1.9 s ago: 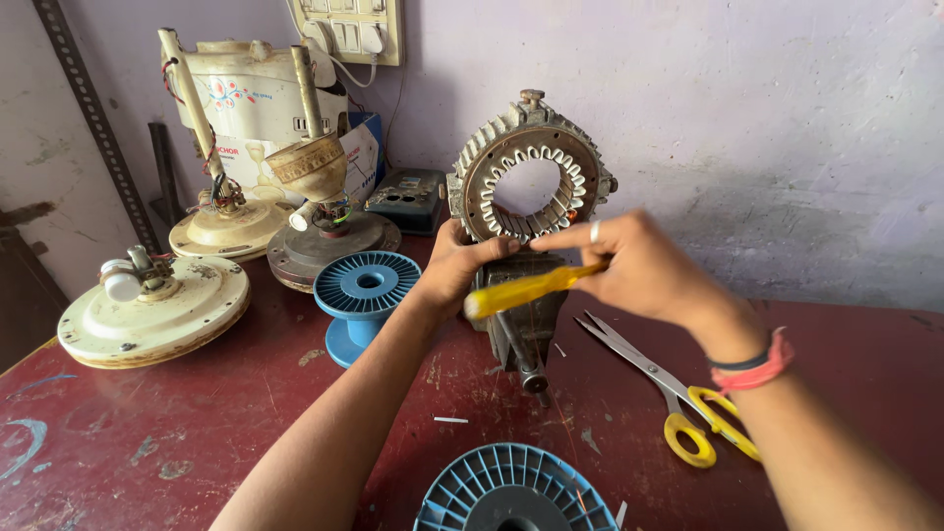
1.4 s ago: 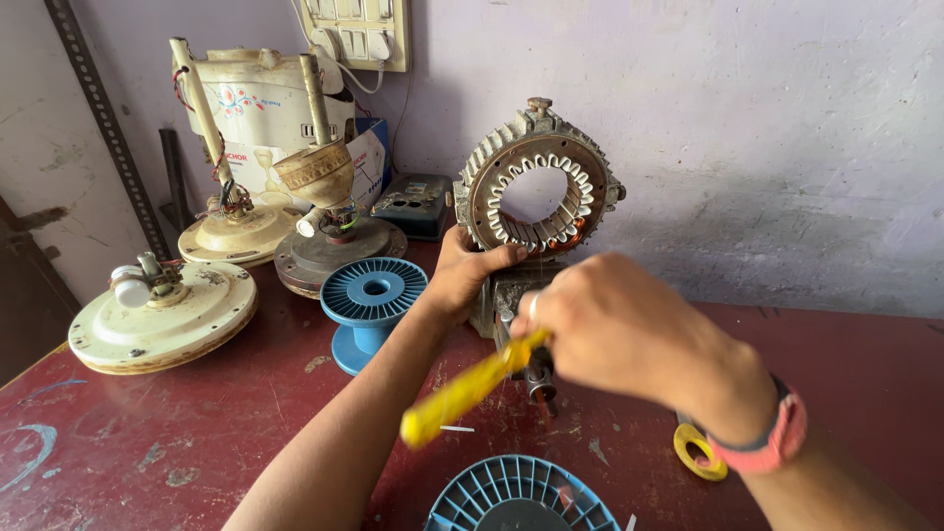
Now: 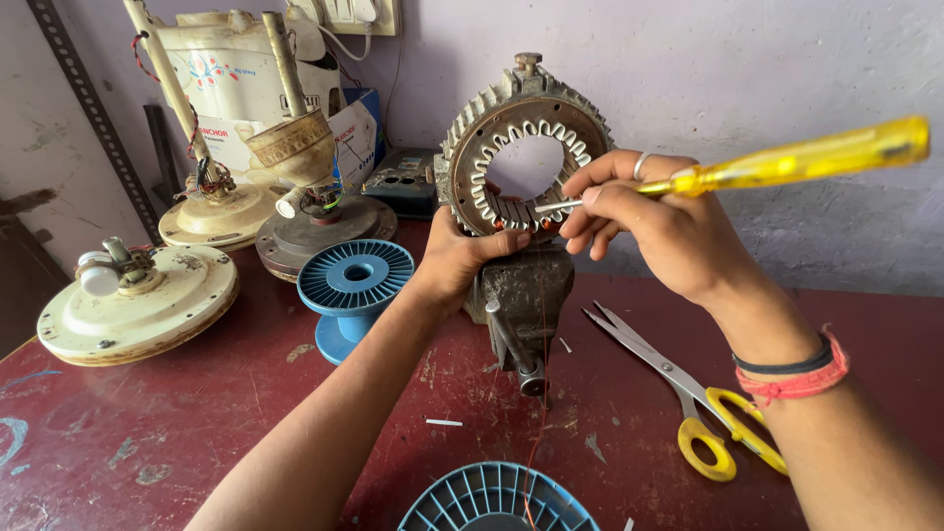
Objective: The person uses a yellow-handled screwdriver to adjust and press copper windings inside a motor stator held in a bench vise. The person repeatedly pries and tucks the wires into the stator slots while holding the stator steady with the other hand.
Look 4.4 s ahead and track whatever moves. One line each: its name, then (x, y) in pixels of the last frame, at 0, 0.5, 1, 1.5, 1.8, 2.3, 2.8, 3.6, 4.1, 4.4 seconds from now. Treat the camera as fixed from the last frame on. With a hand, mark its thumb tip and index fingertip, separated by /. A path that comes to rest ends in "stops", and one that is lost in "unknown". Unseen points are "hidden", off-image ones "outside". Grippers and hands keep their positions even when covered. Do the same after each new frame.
yellow-handled screwdriver: (737, 173) (698, 167) (696, 152) (684, 152) (697, 150) (698, 171) (686, 224) (701, 204) (631, 174) (657, 276)
right hand: (595, 194)/(569, 202) (567, 214)/(561, 208) (566, 204)/(563, 208) (559, 209)/(560, 212) (572, 195)/(572, 203) (567, 209)/(572, 217) (559, 219)/(564, 224) (567, 215)/(566, 220) (535, 218)/(543, 222) (541, 237)/(547, 238)

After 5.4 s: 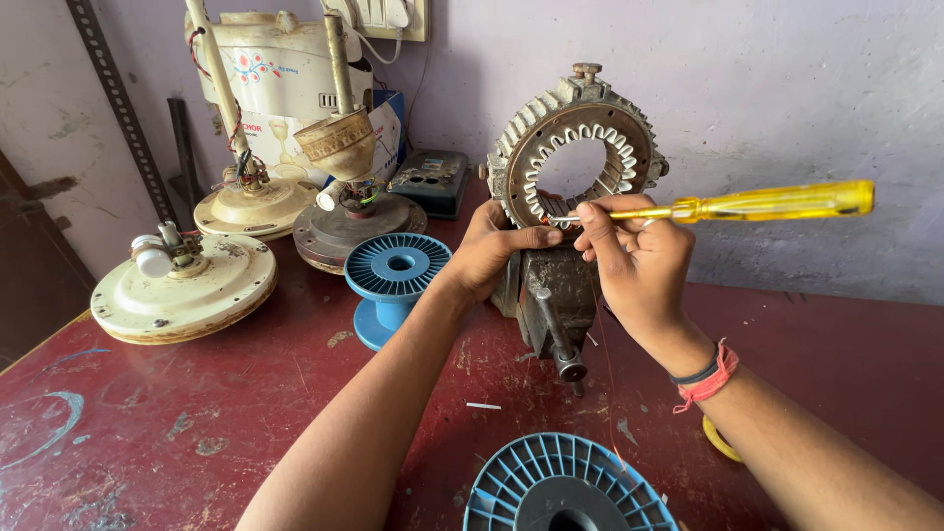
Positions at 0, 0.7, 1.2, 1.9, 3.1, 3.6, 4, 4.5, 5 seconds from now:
yellow-handled screwdriver: (714, 208) (643, 295) (714, 144) (675, 271) (703, 216) (701, 224) (707, 203) (707, 180) (689, 205)
left hand: (554, 238)/(557, 219) (544, 240)/(551, 208) (548, 226)/(543, 204) (548, 229)/(547, 210) (559, 230)/(539, 204) (560, 229)/(542, 202) (560, 233)/(551, 203) stops
right hand: (587, 210)/(586, 209) (559, 241)/(562, 235) (601, 196)/(588, 212) (573, 234)/(573, 239) (595, 220)/(598, 227) (593, 217)/(598, 227) (601, 211)/(601, 216) (600, 214)/(605, 225) (591, 224)/(596, 225)

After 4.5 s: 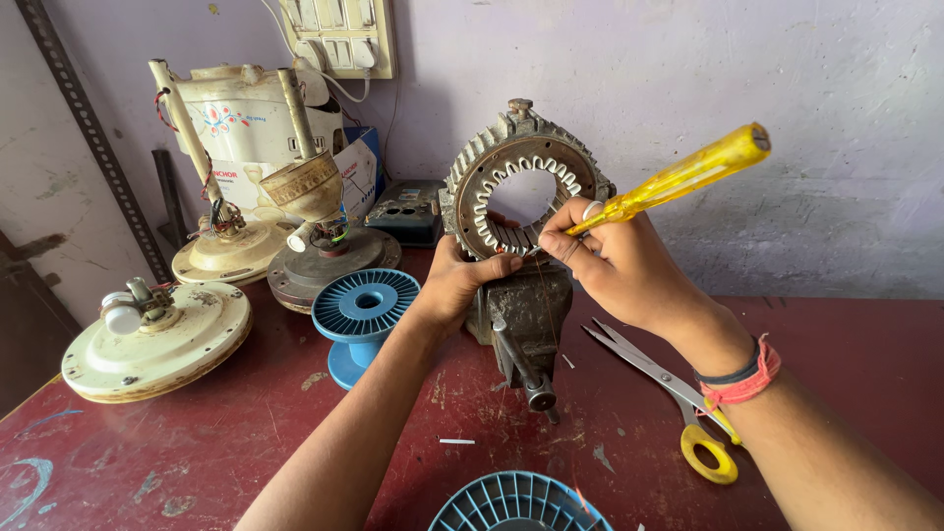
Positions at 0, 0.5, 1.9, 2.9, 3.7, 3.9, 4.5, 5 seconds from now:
yellow-handled screwdriver: (643, 198) (627, 223) (691, 270) (602, 362) (567, 466) (527, 504) (788, 100) (658, 254)
right hand: (543, 239)/(551, 248) (534, 250)/(541, 249) (654, 193)/(632, 209) (556, 273)/(559, 268) (486, 394)/(491, 386) (551, 481)/(536, 473) (690, 135)/(669, 160) (645, 271)/(664, 290)

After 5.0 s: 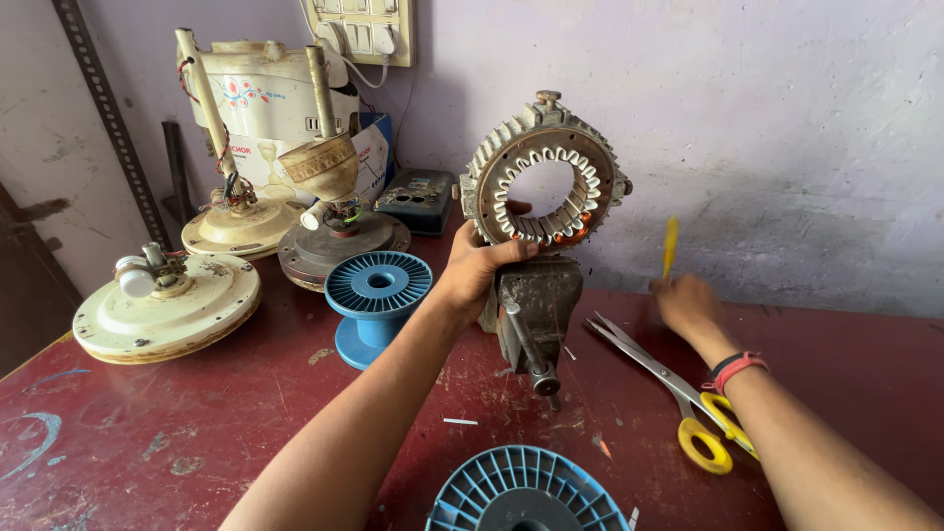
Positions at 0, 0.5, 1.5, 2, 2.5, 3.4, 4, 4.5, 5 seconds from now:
yellow-handled screwdriver: (668, 260) (635, 288) (711, 207) (869, 174) (692, 255) (703, 241) (670, 308) (650, 317) (597, 333)
left hand: (528, 247)/(514, 213) (529, 247)/(516, 218) (527, 245)/(512, 216) (526, 246)/(512, 218) (530, 247)/(514, 217) (538, 251)/(528, 222) (538, 248)/(536, 225) stops
right hand: (654, 276)/(671, 296) (638, 309)/(655, 313) (706, 242)/(697, 241) (711, 177)/(669, 195) (575, 244)/(576, 243) (588, 226)/(578, 235) (578, 244)/(576, 254) (571, 243)/(573, 247) (554, 253)/(565, 264)

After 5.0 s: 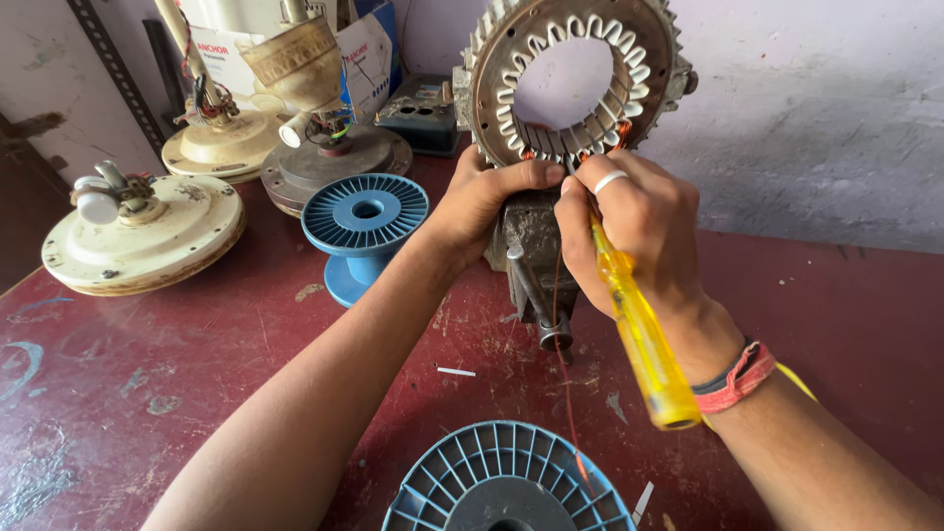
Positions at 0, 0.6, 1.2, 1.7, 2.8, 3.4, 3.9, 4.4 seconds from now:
yellow-handled screwdriver: (624, 289) (755, 241) (735, 249) (731, 229) (670, 261) (760, 184) (812, 135) (762, 12)
left hand: (550, 172)/(555, 153) (548, 173)/(549, 149) (542, 177)/(547, 158) (551, 185)/(550, 151) (527, 184)/(538, 146) (527, 156)/(535, 145) (531, 177)/(538, 149) (535, 179)/(541, 152)
right hand: (572, 180)/(587, 195) (618, 164)/(602, 188) (607, 174)/(589, 195) (590, 164)/(582, 183) (550, 184)/(555, 178) (586, 168)/(584, 160) (610, 133)/(598, 106) (590, 123)/(582, 136)

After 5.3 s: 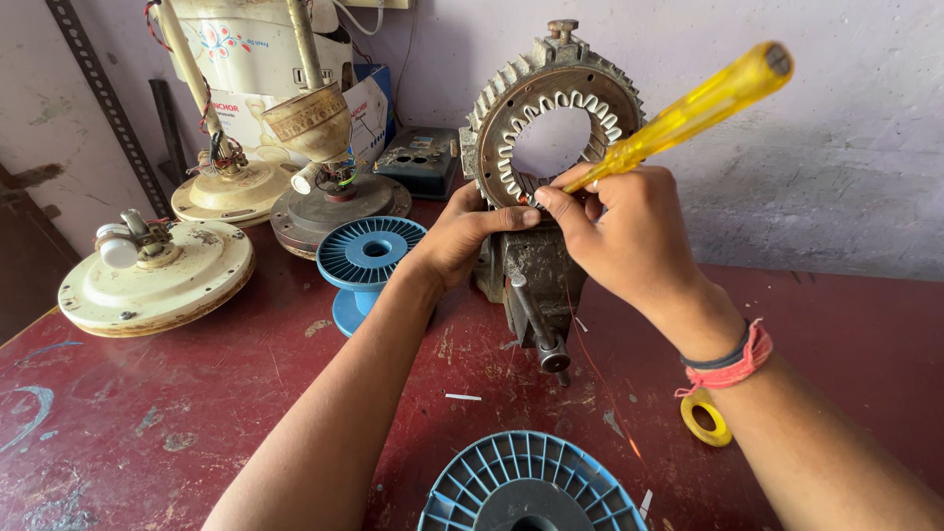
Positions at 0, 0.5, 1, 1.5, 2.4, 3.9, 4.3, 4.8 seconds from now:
yellow-handled screwdriver: (649, 140) (679, 251) (672, 156) (658, 252) (722, 226) (626, 301) (616, 311) (618, 310)
right hand: (545, 192)/(555, 193) (559, 216)/(565, 218) (558, 195)/(566, 200) (553, 215)/(562, 217) (585, 204)/(582, 208) (563, 218)/(567, 218) stops

